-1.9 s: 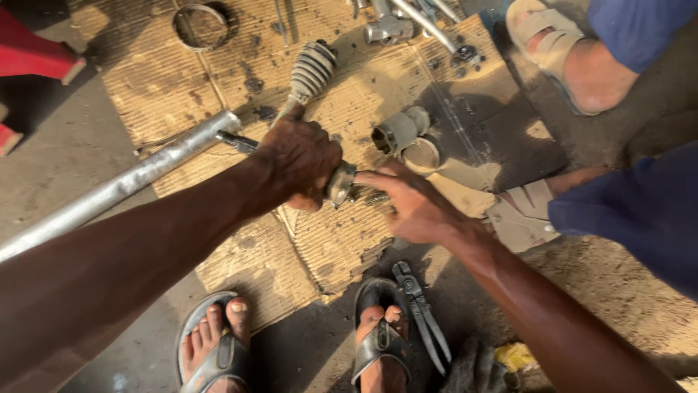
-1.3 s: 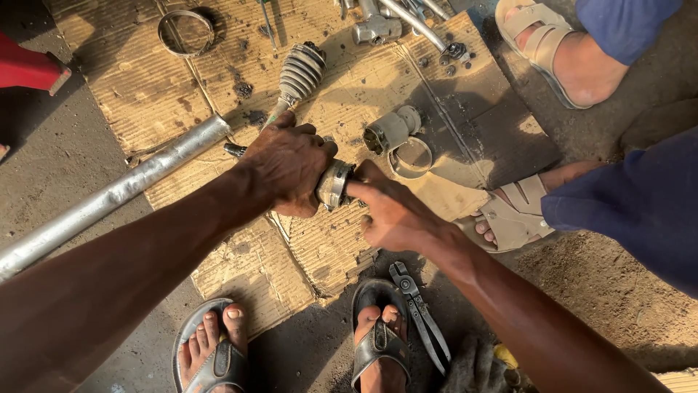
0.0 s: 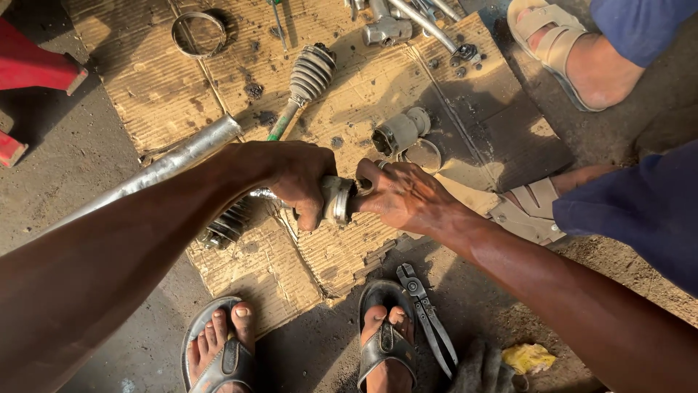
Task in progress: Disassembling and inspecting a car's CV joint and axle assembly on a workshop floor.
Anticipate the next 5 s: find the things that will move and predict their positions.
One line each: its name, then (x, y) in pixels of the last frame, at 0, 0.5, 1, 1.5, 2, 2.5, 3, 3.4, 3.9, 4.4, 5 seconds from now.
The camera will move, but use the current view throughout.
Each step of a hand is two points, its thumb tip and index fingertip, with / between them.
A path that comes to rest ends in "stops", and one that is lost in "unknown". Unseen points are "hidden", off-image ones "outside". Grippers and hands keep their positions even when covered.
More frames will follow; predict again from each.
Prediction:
metal CV joint housing with splined shaft: (332, 200) (338, 190) (339, 187) (334, 183) (310, 159) (312, 169) (300, 164) (304, 167) (308, 177) (308, 218) (291, 258)
left hand: (299, 229)/(305, 216) (306, 221)/(307, 200) (309, 200)/(302, 188) (319, 211)/(306, 178) (290, 184)/(275, 161) (290, 195)/(278, 171) (278, 192)/(266, 170) (283, 193)/(267, 174) (308, 193)/(302, 169) (269, 260)/(314, 232) (253, 284)/(302, 293)
right hand: (373, 201)/(359, 211) (365, 246)/(358, 230) (340, 267)/(332, 230) (335, 262)/(319, 209) (381, 252)/(372, 204) (398, 248)/(398, 244) (368, 228)/(348, 213) (400, 244)/(350, 237) (412, 213)/(378, 194) (385, 198)/(315, 208) (336, 241)/(324, 240)

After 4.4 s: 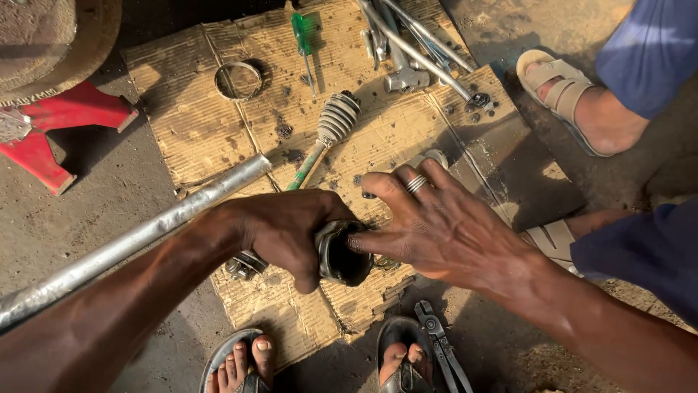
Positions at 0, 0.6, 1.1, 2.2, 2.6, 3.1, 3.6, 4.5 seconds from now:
metal CV joint housing with splined shaft: (338, 251) (325, 289) (334, 265) (354, 238) (342, 232) (336, 231) (339, 234) (322, 195)
left hand: (304, 289)/(342, 264) (293, 312)/(333, 322) (312, 295)/(340, 290) (324, 260)/(325, 249) (313, 259)/(318, 241) (306, 253)/(314, 239) (305, 245)/(303, 240) (301, 221)/(285, 209)
right hand: (409, 235)/(345, 242) (363, 274)/(353, 272) (376, 247)/(367, 257) (387, 254)/(379, 243) (390, 269)/(351, 233) (395, 261)/(360, 240) (374, 230)/(369, 202) (417, 290)/(404, 239)

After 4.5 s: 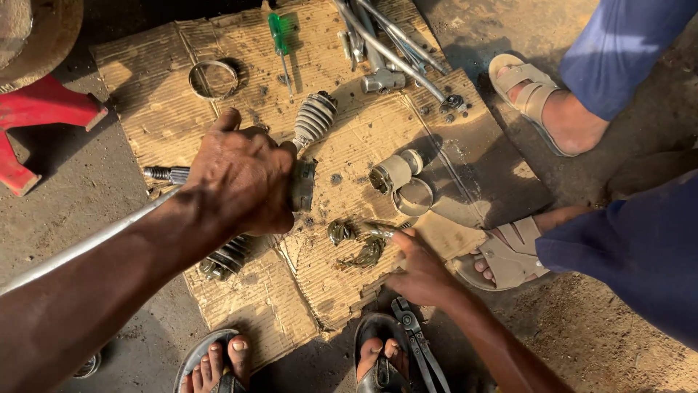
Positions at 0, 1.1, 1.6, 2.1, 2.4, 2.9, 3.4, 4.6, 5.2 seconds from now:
metal CV joint housing with splined shaft: (299, 186) (290, 199) (293, 197) (298, 216) (308, 218) (309, 190) (303, 194) (270, 201) (270, 202)
left hand: (278, 212)/(262, 199) (257, 221)/(250, 214) (272, 204)/(261, 202) (291, 263)/(318, 198) (322, 245)/(326, 204) (291, 204)/(300, 156) (296, 196)/(288, 165) (269, 220)/(243, 216) (266, 219)/(244, 214)
right hand: (397, 281)/(384, 232) (348, 244)/(344, 251) (406, 270)/(359, 269) (402, 266)/(391, 235) (393, 228)/(339, 210) (327, 270)/(312, 213) (324, 262)/(302, 218) (386, 296)/(376, 278) (364, 289)/(321, 268)

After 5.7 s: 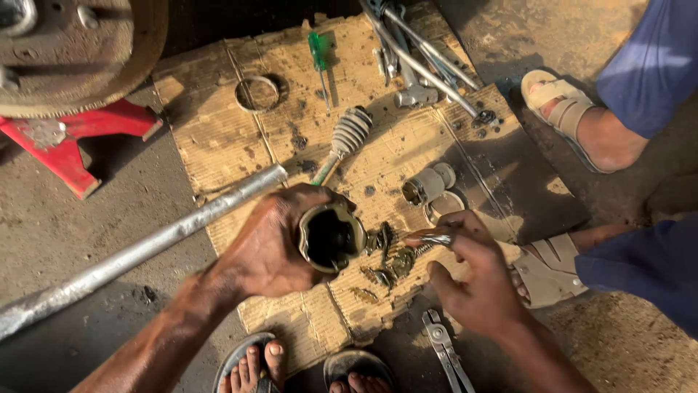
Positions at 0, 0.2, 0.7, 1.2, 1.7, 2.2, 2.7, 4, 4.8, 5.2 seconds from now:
metal CV joint housing with splined shaft: (329, 238) (340, 245) (344, 252) (333, 264) (333, 259) (333, 239) (326, 235) (333, 248) (320, 299) (325, 308)
left hand: (338, 273)/(347, 224) (347, 291)/(369, 224) (331, 296)/(362, 253) (309, 269)/(363, 260) (339, 250)/(365, 251) (345, 277)/(342, 259) (322, 240)/(308, 230) (317, 270)/(307, 249) (276, 334)/(304, 320) (278, 337)/(309, 323)
right hand: (433, 267)/(418, 241) (434, 278)/(415, 243) (431, 222)/(361, 226) (361, 256)/(347, 230) (388, 277)/(358, 224) (390, 283)/(362, 250) (396, 286)/(376, 252) (347, 322)/(341, 254) (381, 287)/(334, 305) (385, 290)/(351, 309)

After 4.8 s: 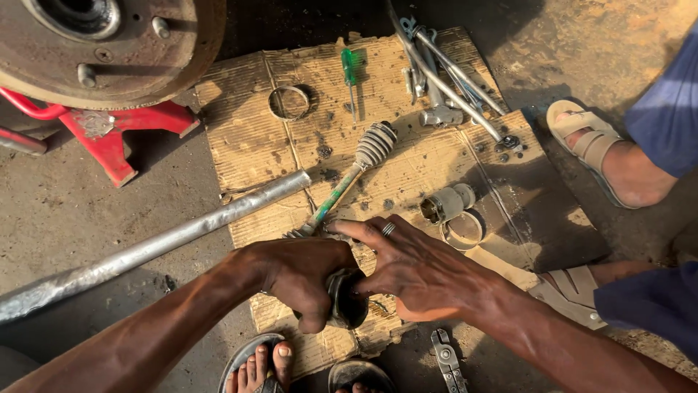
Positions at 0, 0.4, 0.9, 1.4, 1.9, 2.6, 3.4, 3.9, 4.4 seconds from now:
metal CV joint housing with splined shaft: (342, 297) (346, 306) (344, 285) (344, 260) (350, 258) (365, 251) (316, 195) (320, 188) (316, 189)
left hand: (299, 325)/(325, 315) (301, 329)/(329, 319) (302, 312)/(325, 304) (328, 277)/(348, 261) (331, 278)/(341, 246) (353, 261)/(364, 219) (332, 185)/(327, 187) (333, 214)/(313, 183) (343, 204)/(318, 181)
right hand: (401, 292)/(354, 304) (403, 296)/(368, 311) (406, 295)/(355, 294) (387, 299)/(356, 259) (399, 295)/(360, 262) (384, 302)/(376, 253) (424, 324)/(389, 269) (382, 299)/(386, 253) (358, 301)/(372, 260)

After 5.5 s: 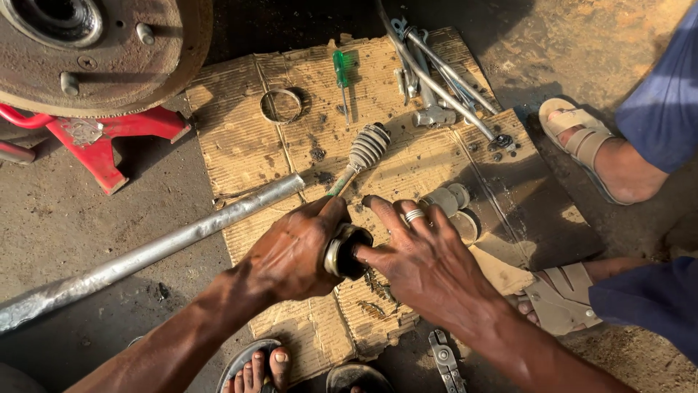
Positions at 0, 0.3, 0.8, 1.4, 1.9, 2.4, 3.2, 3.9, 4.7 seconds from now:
metal CV joint housing with splined shaft: (346, 251) (353, 233) (353, 232) (336, 211) (332, 219) (341, 224) (337, 225) (325, 239) (318, 247)
left hand: (347, 258)/(342, 222) (345, 246)/(350, 211) (348, 237)/(350, 204) (327, 218)/(324, 178) (331, 237)/(331, 195) (334, 231)/(335, 193) (340, 254)/(330, 218) (331, 271)/(339, 220) (323, 261)/(321, 211)
right hand: (402, 258)/(362, 251) (402, 247)/(372, 244) (410, 264)/(366, 245) (368, 272)/(348, 209) (375, 217)/(353, 217) (365, 257)/(343, 222) (387, 259)/(341, 221) (405, 265)/(364, 239) (361, 240)/(339, 239)

